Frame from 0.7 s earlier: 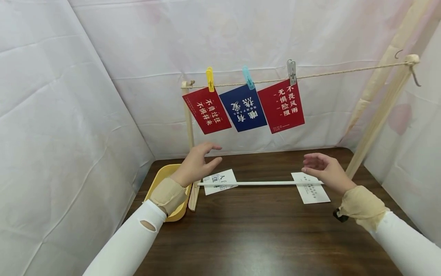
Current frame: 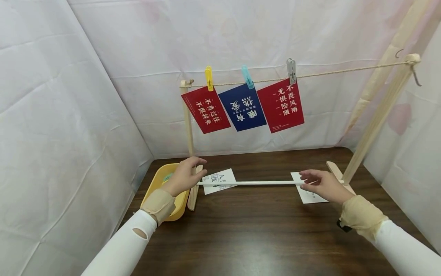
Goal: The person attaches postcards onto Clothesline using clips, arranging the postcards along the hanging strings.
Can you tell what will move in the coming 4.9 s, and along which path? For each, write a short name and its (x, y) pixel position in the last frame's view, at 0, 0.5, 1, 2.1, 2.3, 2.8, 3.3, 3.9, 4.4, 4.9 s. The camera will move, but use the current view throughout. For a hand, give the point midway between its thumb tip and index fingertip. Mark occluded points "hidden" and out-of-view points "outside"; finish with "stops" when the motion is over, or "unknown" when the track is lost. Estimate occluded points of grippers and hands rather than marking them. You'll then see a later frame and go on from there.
white postcard with small printed text: (310, 188) (310, 188) (310, 188) (307, 188) (303, 191) (297, 197) (290, 203) (290, 204) stops
left hand: (205, 168) (187, 170) (177, 169) (175, 179) (175, 184) (176, 185) (179, 185) (178, 186) (174, 184) (168, 180)
right hand: (300, 182) (302, 194) (305, 200) (307, 210) (305, 212) (304, 219) (301, 220) (296, 209) stops

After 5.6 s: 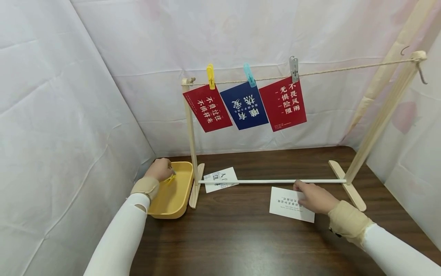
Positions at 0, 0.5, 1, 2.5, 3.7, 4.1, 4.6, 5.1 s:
white postcard with small printed text: (293, 205) (295, 203) (291, 199) (289, 180) (294, 164) (296, 161) (298, 155) (302, 148)
gray clothespin: (172, 169) (169, 163) (171, 160) (182, 147) (205, 137) (215, 129) (230, 123) (243, 116)
left hand: (169, 170) (169, 163) (170, 161) (179, 148) (203, 139) (213, 130) (228, 123) (242, 114)
right hand: (298, 200) (300, 201) (298, 199) (299, 182) (304, 170) (306, 166) (308, 161) (313, 154)

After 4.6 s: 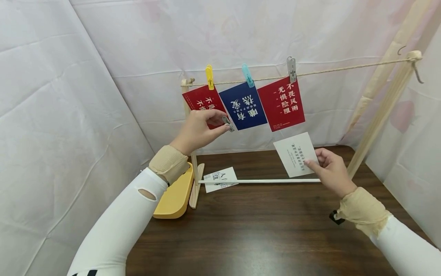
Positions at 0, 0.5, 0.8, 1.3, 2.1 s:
white postcard with small printed text: (297, 155) (301, 148) (302, 145) (305, 140) hidden
gray clothespin: (229, 123) (242, 116) (249, 112) (259, 106) hidden
left hand: (227, 123) (240, 114) (247, 109) (258, 102) unknown
right hand: (307, 161) (311, 154) (312, 151) (315, 147) unknown

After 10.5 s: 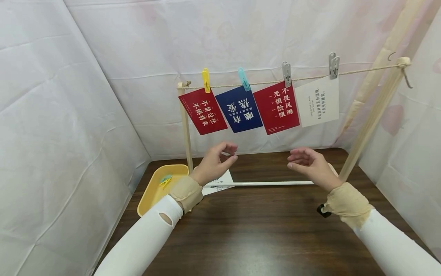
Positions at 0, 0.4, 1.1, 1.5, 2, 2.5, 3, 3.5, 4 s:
left hand: (236, 154) (232, 161) (218, 171) (208, 174) (196, 175) (187, 175) (178, 171) (171, 164) (169, 167)
right hand: (290, 160) (285, 163) (273, 169) (266, 170) (258, 171) (250, 170) (242, 167) (233, 165) (229, 167)

